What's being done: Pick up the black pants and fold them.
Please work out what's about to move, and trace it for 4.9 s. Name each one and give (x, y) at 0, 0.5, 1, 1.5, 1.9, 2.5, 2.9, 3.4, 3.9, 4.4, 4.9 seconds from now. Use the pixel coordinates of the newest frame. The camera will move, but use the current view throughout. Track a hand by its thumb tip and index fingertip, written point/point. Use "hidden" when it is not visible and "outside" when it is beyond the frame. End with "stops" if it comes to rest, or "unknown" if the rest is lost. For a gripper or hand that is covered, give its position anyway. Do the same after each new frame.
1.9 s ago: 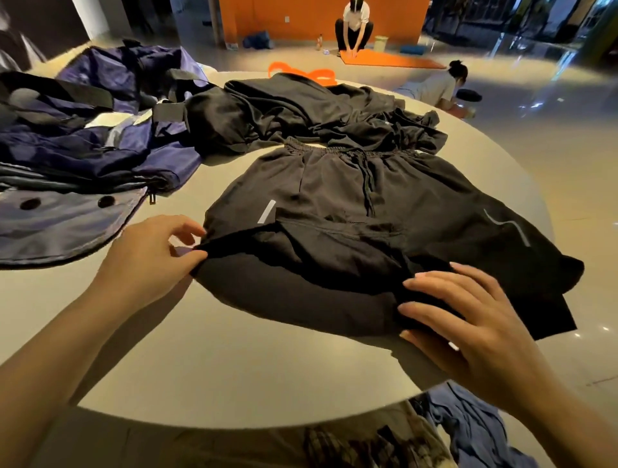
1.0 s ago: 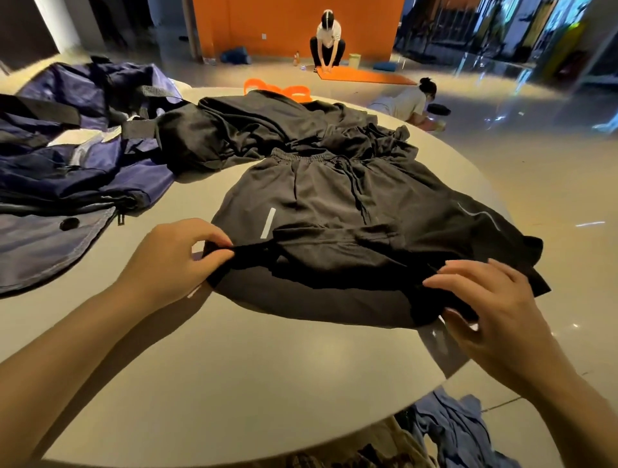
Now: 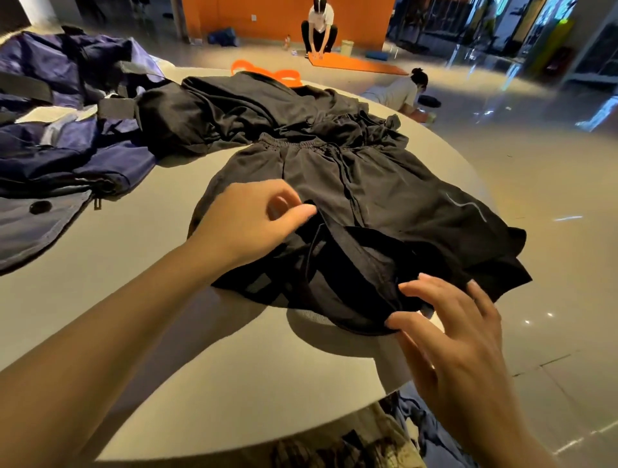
black shorts: (355, 232) (361, 234) (357, 248) (348, 251) (349, 235) (329, 239) (341, 236) (346, 240) (346, 241) (350, 239) (340, 236)
left hand: (316, 209)/(303, 208) (279, 252)/(294, 222) (213, 320)/(240, 284) (163, 347)/(173, 296) (131, 311)/(159, 284) (231, 271)/(234, 223) (246, 263)/(246, 226) (204, 288)/(216, 280) (188, 260)/(201, 229) (189, 266)/(205, 260) (316, 278)/(320, 233)
right hand: (395, 329)/(389, 316) (388, 315)/(396, 301) (394, 323)/(397, 277) (384, 333)/(390, 308) (288, 249)/(293, 225) (302, 289)/(297, 274) (365, 266)/(365, 242) (389, 298)/(390, 255) (391, 337)/(381, 306) (391, 309)/(396, 288) (447, 318)/(438, 286)

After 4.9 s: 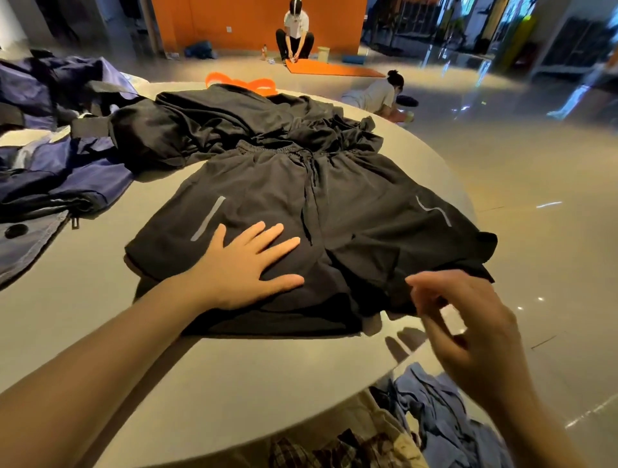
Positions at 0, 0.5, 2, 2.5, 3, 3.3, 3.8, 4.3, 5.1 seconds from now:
black shorts: (317, 236) (278, 226) (272, 229) (279, 241) (277, 243) (276, 236) (272, 210) (275, 246) (278, 246)
left hand: (295, 279)/(299, 236) (366, 312)/(364, 277) (283, 337)/(306, 322) (299, 339)/(305, 317) (244, 266)/(265, 237) (286, 226)/(287, 213) (310, 267)/(325, 221) (314, 325)/(308, 306) (295, 317)/(300, 302)
right hand: (418, 306)/(408, 276) (430, 301)/(420, 272) (430, 241)/(447, 227) (479, 247)/(474, 242) (446, 256)/(433, 239) (429, 267)/(422, 247) (433, 271)/(419, 244) (447, 321)/(447, 297) (468, 306)/(471, 293)

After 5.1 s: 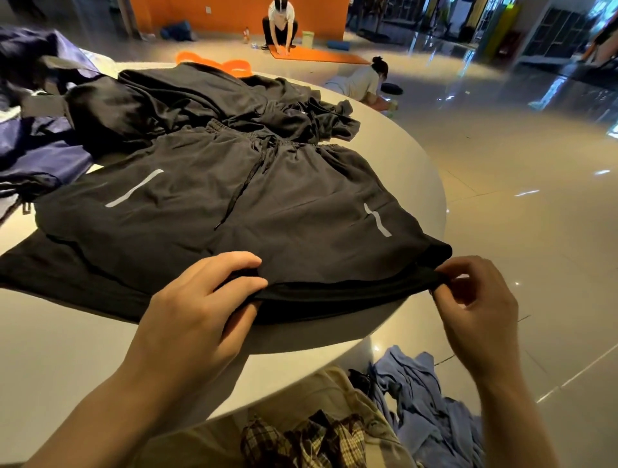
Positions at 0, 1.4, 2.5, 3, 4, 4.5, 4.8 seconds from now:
black shorts: (239, 227) (245, 227) (245, 232) (246, 239) (261, 253) (235, 250) (177, 241)
left hand: (254, 297)/(262, 284) (228, 243)/(249, 228) (259, 316)/(261, 315) (209, 287)/(239, 245) (78, 247)/(82, 240) (85, 277)/(68, 292) outside
right hand: (432, 284)/(433, 271) (458, 230)/(447, 222) (424, 250)/(409, 233) (315, 254)/(316, 225) (192, 148)/(195, 152) (170, 148)/(175, 158) (166, 96)/(152, 91)

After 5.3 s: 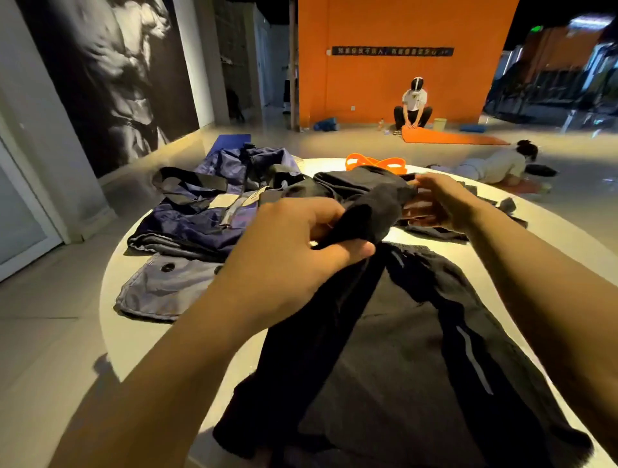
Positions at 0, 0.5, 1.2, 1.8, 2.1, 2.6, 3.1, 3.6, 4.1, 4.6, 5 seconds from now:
black shorts: (386, 328) (440, 318) (473, 368) (448, 371) (470, 379) (440, 401) (481, 395) (448, 288) (445, 306) (422, 304) (425, 346)
left hand: (372, 248)/(370, 235) (572, 356)/(555, 347) outside/(586, 429) outside/(513, 456) (466, 464)/(458, 421) outside/(422, 457) (480, 438)/(456, 405) (428, 171)/(431, 158) (426, 284)/(425, 253) (421, 274)/(397, 249) (386, 323)/(385, 281)
right hand: (410, 180)/(399, 193) (472, 252)/(464, 232) outside/(564, 426) (606, 460)/(565, 419) (583, 443)/(552, 423) outside/(465, 464) (539, 440)/(509, 423) (468, 216)/(461, 216) (471, 218)/(469, 218) (436, 272)/(439, 258) (442, 314)/(437, 287)

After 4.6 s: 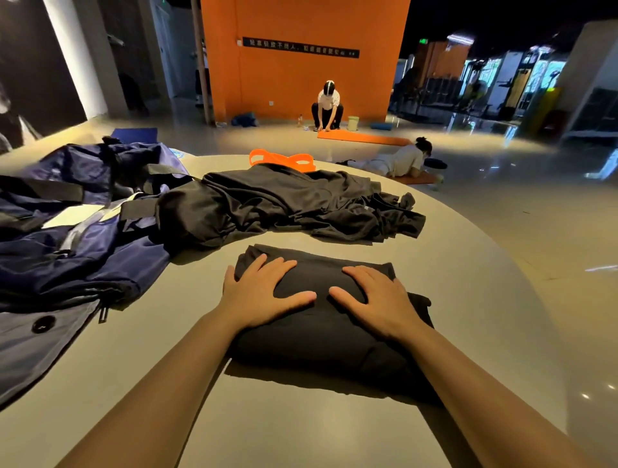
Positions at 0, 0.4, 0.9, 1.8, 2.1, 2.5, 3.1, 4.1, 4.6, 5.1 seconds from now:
black shorts: (323, 323) (317, 414) outside (371, 428) (331, 441) outside outside (273, 415) outside outside
left hand: (318, 291)/(296, 259) (259, 381)/(272, 309) outside/(288, 417) (271, 204)/(248, 153) (264, 332)/(247, 300) outside/(257, 355) outside/(235, 346) (211, 307)/(225, 287) outside (344, 394)/(307, 301)
right hand: (334, 286)/(340, 266) (335, 345)/(336, 303) outside/(353, 428) (425, 240)/(407, 243) (377, 295)/(375, 279) outside/(302, 396) (355, 451)/(322, 426) outside/(310, 398) (355, 324)/(350, 292) (333, 376)/(325, 328)

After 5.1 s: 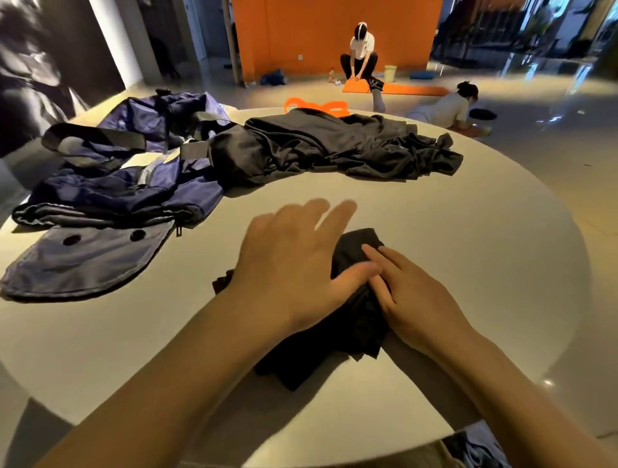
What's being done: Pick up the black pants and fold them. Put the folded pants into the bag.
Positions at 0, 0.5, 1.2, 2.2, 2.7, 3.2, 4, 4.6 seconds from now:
black shorts: (333, 314) (336, 303) (489, 225) (441, 200) stops
purple duffel bag: (130, 178) (130, 178) (130, 178) (130, 178) (130, 178) (125, 181) (141, 296) (133, 240)
left hand: (377, 254)/(347, 197) (363, 332)/(348, 249) (493, 220)/(488, 184) (353, 222)/(351, 193) (177, 223)/(147, 184) (179, 236)/(165, 208) (253, 250)/(239, 212) (239, 243)/(232, 202)
right hand: (367, 266)/(360, 234) (349, 285)/(333, 243) (506, 213)/(511, 193) (363, 239)/(360, 212) (193, 231)/(196, 210) (186, 235)/(186, 226) (278, 295)/(260, 267) (275, 181)/(272, 165)

